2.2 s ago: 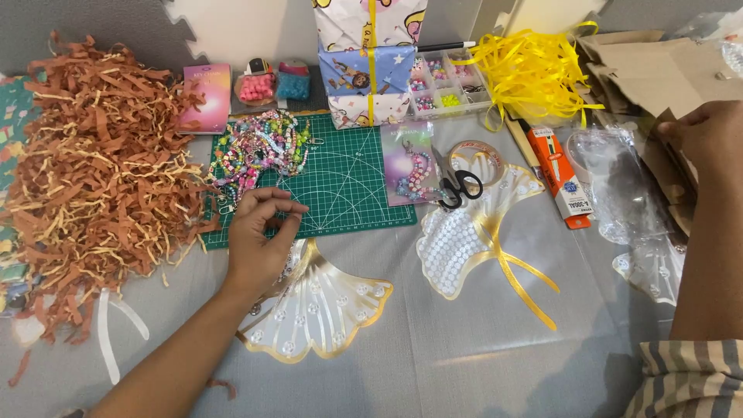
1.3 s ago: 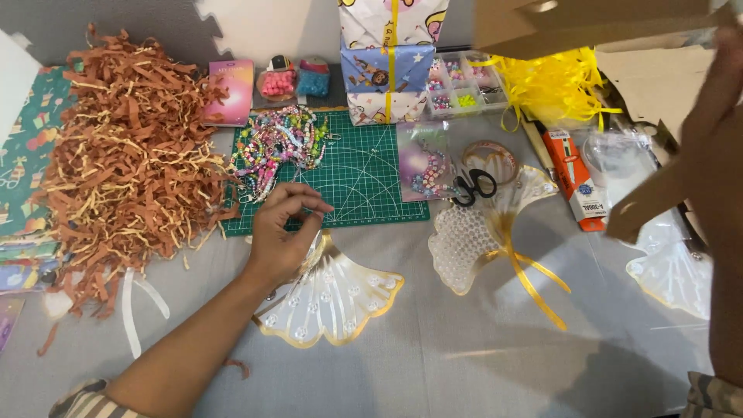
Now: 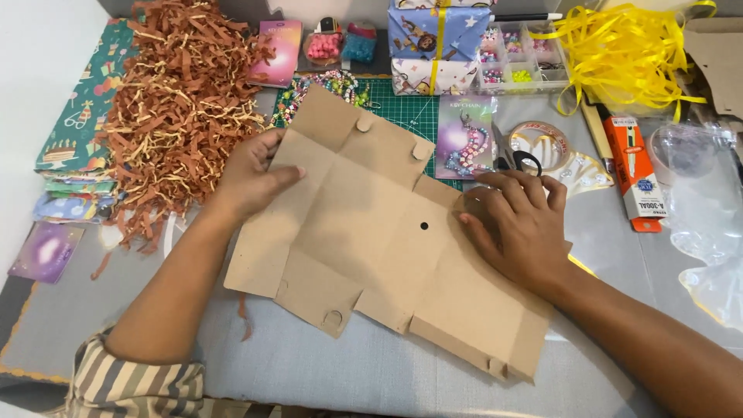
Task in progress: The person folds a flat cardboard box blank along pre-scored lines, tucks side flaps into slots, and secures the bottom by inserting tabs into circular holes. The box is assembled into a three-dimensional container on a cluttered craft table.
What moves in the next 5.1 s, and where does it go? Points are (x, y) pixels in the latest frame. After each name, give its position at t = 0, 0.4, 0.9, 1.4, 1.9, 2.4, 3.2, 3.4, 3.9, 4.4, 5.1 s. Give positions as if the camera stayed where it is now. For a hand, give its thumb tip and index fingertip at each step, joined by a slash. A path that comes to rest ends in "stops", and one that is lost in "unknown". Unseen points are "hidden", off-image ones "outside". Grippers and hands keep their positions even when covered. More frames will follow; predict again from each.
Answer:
brown cardboard box blank: (389, 238) (376, 229) (315, 260) (385, 256) (384, 258) (389, 257) (398, 238) (395, 230) (365, 199) (363, 205) (359, 197)
left hand: (303, 175)/(308, 140) (280, 184)/(278, 132) (203, 279)/(84, 225) (317, 394)/(301, 299) (309, 410)/(353, 355) (328, 196)/(316, 199) (331, 184)/(311, 167) (330, 180)/(293, 151) (289, 154)/(279, 170) (346, 230)/(346, 210) (382, 314)/(388, 266)
right hand: (464, 215)/(472, 194) (497, 198)/(527, 156) (494, 248)/(495, 202) (500, 128)/(486, 106) (475, 388)/(420, 294) (472, 323)/(438, 263) (451, 153)/(471, 109) (448, 143)/(488, 97) (436, 166)/(462, 123) (412, 208)/(411, 196) (408, 211)/(422, 208)

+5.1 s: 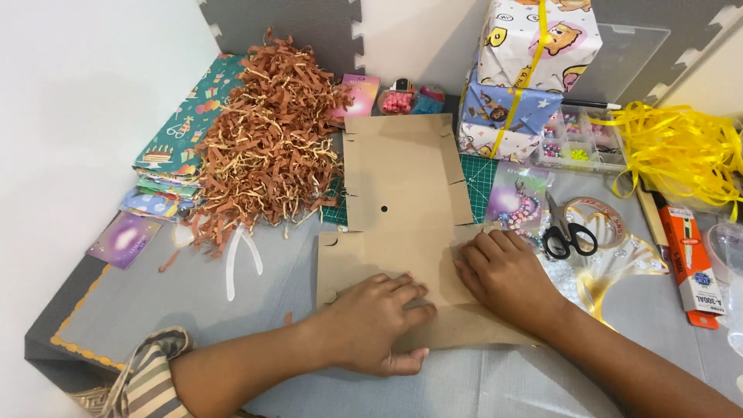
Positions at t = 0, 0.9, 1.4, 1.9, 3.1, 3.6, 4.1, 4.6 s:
brown cardboard box blank: (412, 238) (410, 223) (411, 219) (410, 217) (411, 218) (410, 214) (409, 216) (421, 227)
left hand: (422, 357)/(431, 310) (376, 268)/(378, 249) (396, 287)/(401, 273) (371, 295)/(389, 265) (386, 283)/(389, 248) (389, 287)/(396, 265) (394, 289)/(399, 278) (396, 270)/(396, 262)
right hand: (456, 260)/(469, 259) (461, 284)/(458, 247) (443, 284)/(439, 281) (443, 293)/(440, 283) (441, 305)/(448, 239) (446, 290)/(446, 261) (434, 297)/(440, 260) (453, 283)/(442, 279)

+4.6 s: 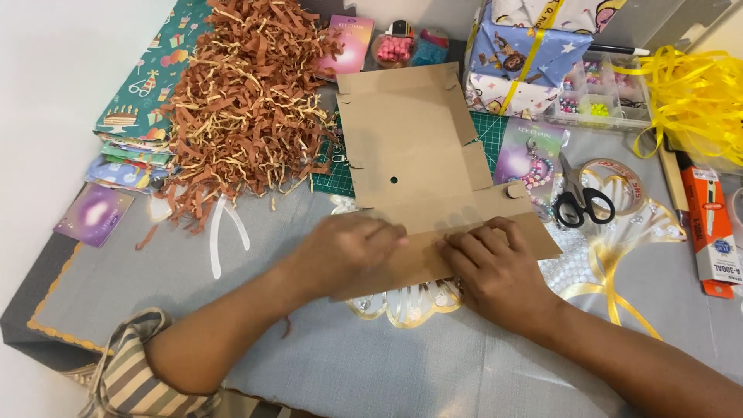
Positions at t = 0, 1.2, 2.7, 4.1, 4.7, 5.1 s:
brown cardboard box blank: (424, 195) (424, 221) (441, 179) (422, 197) (423, 196) (422, 203)
left hand: (396, 243)/(397, 233) (371, 227)/(379, 218) (369, 198)/(396, 205) (412, 270)/(418, 206) (382, 272)/(418, 225) (362, 200)/(377, 165)
right hand: (457, 255)/(446, 250) (459, 335)/(444, 273) (521, 211)/(523, 199) (427, 275)/(411, 254) (473, 258)/(468, 245) (482, 252)/(480, 252)

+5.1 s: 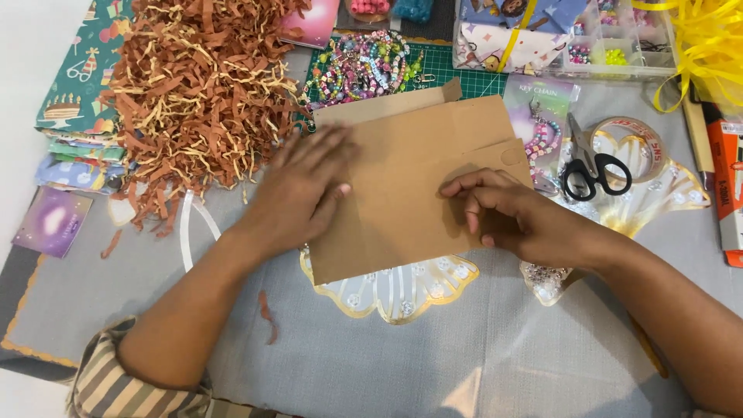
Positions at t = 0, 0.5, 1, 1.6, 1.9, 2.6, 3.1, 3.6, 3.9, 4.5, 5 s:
brown cardboard box blank: (412, 186) (409, 186) (412, 192) (413, 190) (418, 195) (405, 190) (414, 189) (426, 194) (413, 172) (428, 152) (423, 196)
left hand: (344, 188)/(359, 145) (326, 158)/(315, 114) (284, 125)/(287, 136) (272, 138)/(255, 122) (310, 144)/(308, 127) (292, 141)/(291, 134) (328, 208)/(341, 146) (365, 231)/(386, 198) (317, 205)/(372, 184) (284, 232)/(284, 187) (361, 367)/(325, 357)
right hand: (482, 236)/(479, 238) (455, 254)/(452, 225) (432, 269)/(437, 235) (434, 267)/(437, 236) (435, 274)/(442, 244) (427, 273)/(444, 234) (444, 246)/(473, 228) (406, 332)/(420, 221) (423, 294)/(403, 243) (586, 155)/(558, 160) (545, 140)/(551, 144)

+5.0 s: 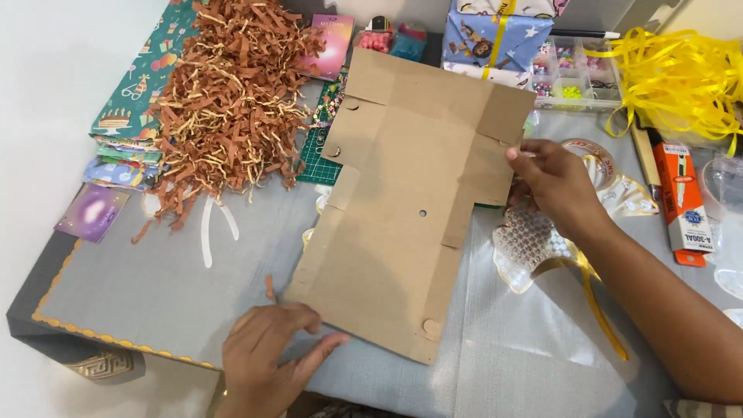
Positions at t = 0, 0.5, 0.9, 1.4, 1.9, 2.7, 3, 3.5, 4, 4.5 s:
brown cardboard box blank: (406, 192) (404, 189) (397, 173) (398, 173) (398, 169) (399, 170) (392, 166) stops
left hand: (348, 333)/(317, 320) (336, 319)/(342, 284) (369, 301)/(358, 283) (382, 297)/(364, 289) (376, 304)/(376, 277) (360, 299)/(365, 224) (377, 296)/(369, 203) (334, 296)/(347, 193) (380, 298)/(380, 207) (362, 301)/(379, 238)
right hand: (510, 151)/(517, 156) (469, 205)/(476, 169) (482, 186)/(483, 160) (428, 298)/(441, 273) (429, 297)/(388, 286) (457, 315)/(420, 289) (446, 322)/(403, 290) (491, 318)/(456, 291) (452, 310)/(418, 285) (448, 254)/(437, 259)

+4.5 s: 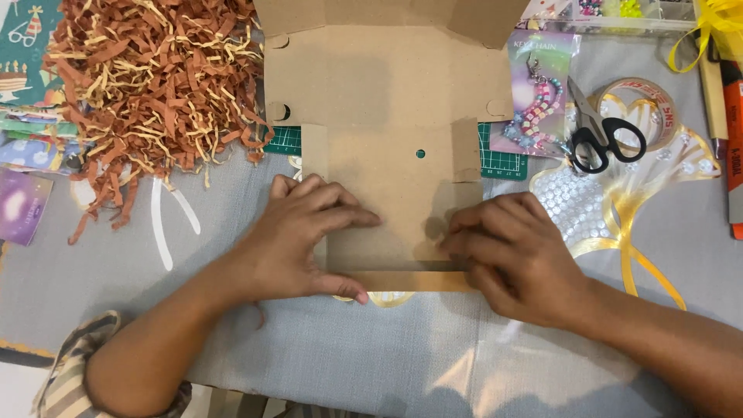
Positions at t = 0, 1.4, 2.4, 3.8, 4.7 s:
brown cardboard box blank: (389, 130) (398, 123) (399, 124) (408, 122) (412, 122)
left hand: (363, 308)/(379, 225) (390, 318)/(414, 302) (396, 335)/(412, 302) (287, 264)/(322, 229) (332, 288)/(342, 216)
right hand: (470, 252)/(453, 255) (439, 294)/(431, 290) (461, 294)/(437, 294) (439, 306)/(458, 300) (442, 308)/(446, 296)

